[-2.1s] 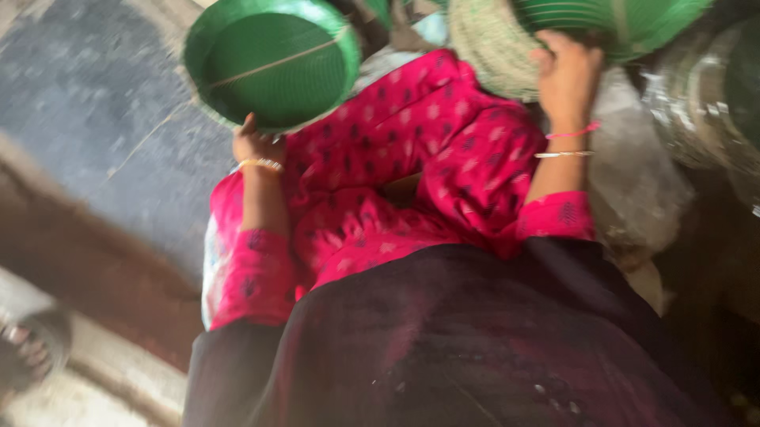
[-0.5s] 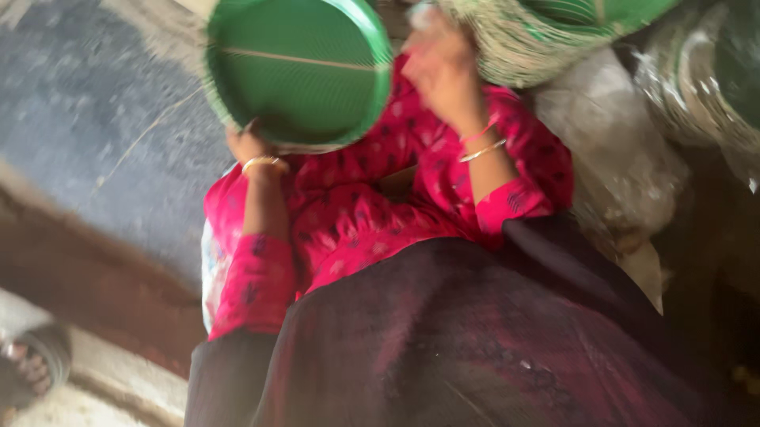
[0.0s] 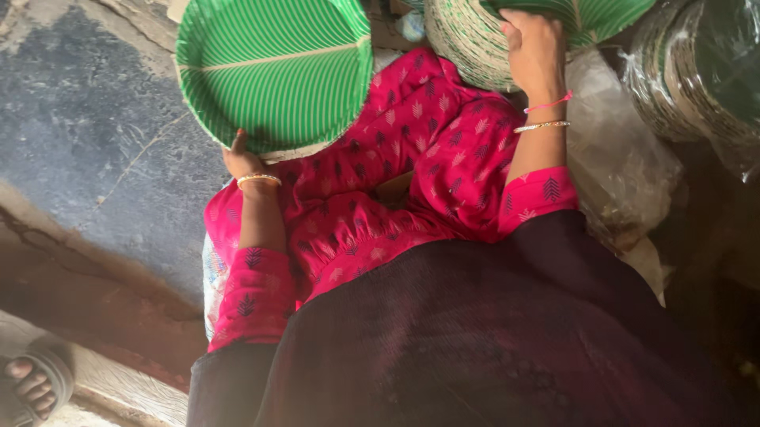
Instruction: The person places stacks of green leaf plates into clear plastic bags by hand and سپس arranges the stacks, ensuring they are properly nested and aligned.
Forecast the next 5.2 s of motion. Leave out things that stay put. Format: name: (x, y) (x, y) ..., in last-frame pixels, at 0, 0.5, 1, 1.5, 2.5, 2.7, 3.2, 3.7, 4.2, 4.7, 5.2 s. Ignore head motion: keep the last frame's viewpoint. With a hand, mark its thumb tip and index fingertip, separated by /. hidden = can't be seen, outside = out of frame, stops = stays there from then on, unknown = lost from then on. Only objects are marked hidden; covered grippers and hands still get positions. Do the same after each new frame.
stack of green leaf plates: (274, 65) (279, 67) (303, 89) (253, 61) (271, 66) (276, 63) (241, 64) (246, 61) (279, 62) (289, 68) (185, 73)
green leaf plate: (576, 12) (580, 1) (306, 82) hidden hidden hidden hidden hidden hidden hidden hidden
green leaf plate: hidden hidden (571, 6) (583, 23) (577, 19) (580, 18) (601, 12) outside (278, 54) (286, 66) hidden
left hand: (242, 132)/(234, 120) (243, 130)/(234, 119) (243, 123)/(241, 111) (236, 126)/(235, 117) (228, 123)/(237, 112) (230, 123)/(242, 110) (230, 130)/(238, 114) (222, 125)/(239, 111) (236, 131)/(249, 115) (208, 124)/(241, 103) (221, 146)/(224, 141)
right hand: (508, 23)/(504, 9) (508, 6)/outside (347, 150)/(340, 152) (489, 19)/(511, 8) (533, 13)/(527, 12) (512, 24)/(511, 16) outside/(566, 14) outside (319, 137)/(326, 135) (336, 138)/(314, 136) (386, 63)/(375, 35)

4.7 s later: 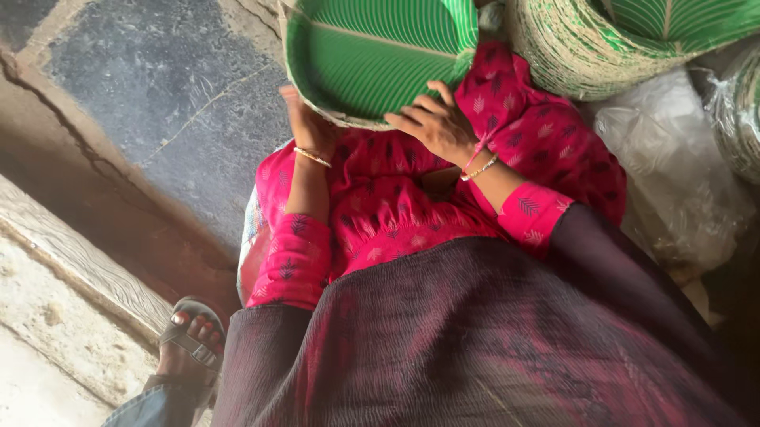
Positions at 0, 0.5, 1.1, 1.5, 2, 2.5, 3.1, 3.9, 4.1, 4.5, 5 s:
stack of green leaf plates: (379, 45) (268, 40) (177, 121) (166, 63) (147, 45) (172, 65) (210, 80) (207, 80) (175, 99) stops
stack of green leaf plates: hidden hidden outside outside outside outside (683, 30) (509, 81) (460, 96) (385, 118) (365, 83)
brown triangular cardboard scrap: hidden hidden hidden (472, 91) (438, 114) (433, 105) (428, 95) stops
left hand: (290, 91)/(323, 75) (294, 116)/(297, 111) (240, 137)/(246, 118) (247, 113)/(258, 104) (240, 100)/(249, 91) (228, 121)/(239, 98) (221, 139)/(238, 109) (228, 122)/(253, 117) (245, 103)/(256, 88) (316, 127)/(305, 102) (322, 132)/(308, 107)
right hand: (410, 122)/(389, 116) (476, 51)/(472, 21) (551, 3)/outside (488, 82)/(472, 81) (451, 105)/(435, 104) (475, 97)/(466, 98) (571, 36)/(606, 1) (590, 25)/(600, 20) (578, 26)/(584, 23) (390, 152)/(384, 151) (592, 38)/(613, 21)

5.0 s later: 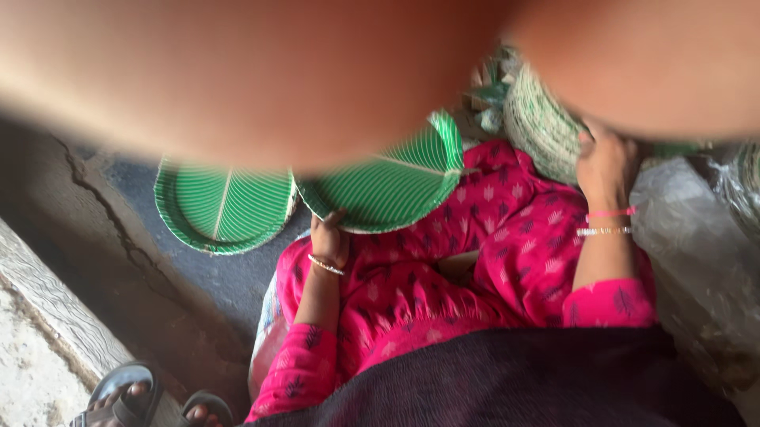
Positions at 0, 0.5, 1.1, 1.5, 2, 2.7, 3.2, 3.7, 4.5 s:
stack of green leaf plates: (380, 172) (381, 163) (372, 161) (374, 159) (370, 162) (306, 132) (328, 137) (331, 131) (366, 149)
green leaf plate: (659, 145) (643, 106) (638, 57) (564, 55) (371, 152) hidden hidden hidden hidden
green leaf plate: hidden hidden hidden (643, 77) (643, 77) (643, 77) (636, 80) (680, 60) (369, 141)
left hand: (341, 212)/(330, 191) (343, 213)/(337, 193) (335, 216)/(331, 199) (328, 207)/(331, 193) (332, 219)/(325, 197) (309, 218)/(314, 210) (317, 213)/(322, 198) (320, 204)/(324, 188) (329, 212)/(322, 191)
right hand: (577, 136)/(593, 123) (585, 137)/(595, 129) (585, 129)/(607, 138) (528, 147)/(522, 139) (414, 228)/(396, 197) (536, 135)/(542, 112) (585, 140)/(585, 130) (658, 108)/(663, 120) (429, 201)/(425, 172)

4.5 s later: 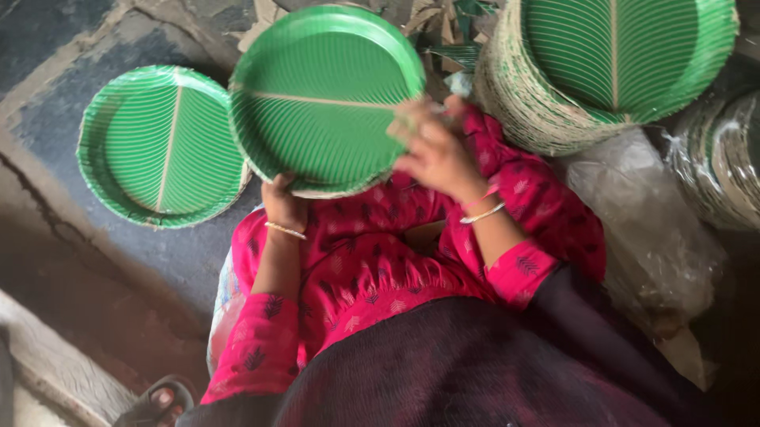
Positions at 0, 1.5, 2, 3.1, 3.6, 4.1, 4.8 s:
stack of green leaf plates: (328, 104) (333, 115) (342, 108) (320, 115) (350, 112) (380, 118) (184, 122)
green leaf plate: (620, 36) (376, 99) (348, 101) hidden hidden hidden hidden
green leaf plate: hidden (624, 25) (624, 25) (381, 39) (350, 110) hidden hidden
left hand: (290, 176)/(281, 152) (285, 160)/(297, 155) (297, 171)/(304, 167) (300, 175)/(304, 162) (298, 161)/(312, 153) (315, 178)/(308, 163) (219, 181)/(217, 179)
right hand: (399, 164)/(394, 131) (398, 152)/(395, 157) (470, 100)/(474, 86) (406, 143)/(396, 141) (373, 191)/(351, 179) (474, 100)/(510, 52) (417, 141)/(413, 137)

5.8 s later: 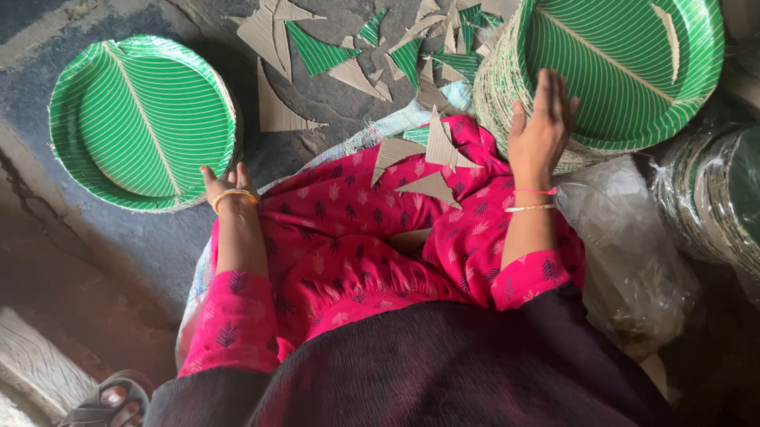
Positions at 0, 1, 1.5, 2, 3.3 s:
small bunch of green leaf plates: (620, 57) (611, 49) (598, 45) (601, 57) (362, 118)
left hand: (201, 168)/(215, 173) (208, 164)/(216, 164) (208, 162)/(215, 161) (226, 151)/(243, 141) (305, 183)/(312, 174)
right hand: (519, 101)/(540, 73) (550, 109)/(558, 104) (558, 104)/(568, 94) (534, 114)/(540, 103) (479, 117)/(486, 93)

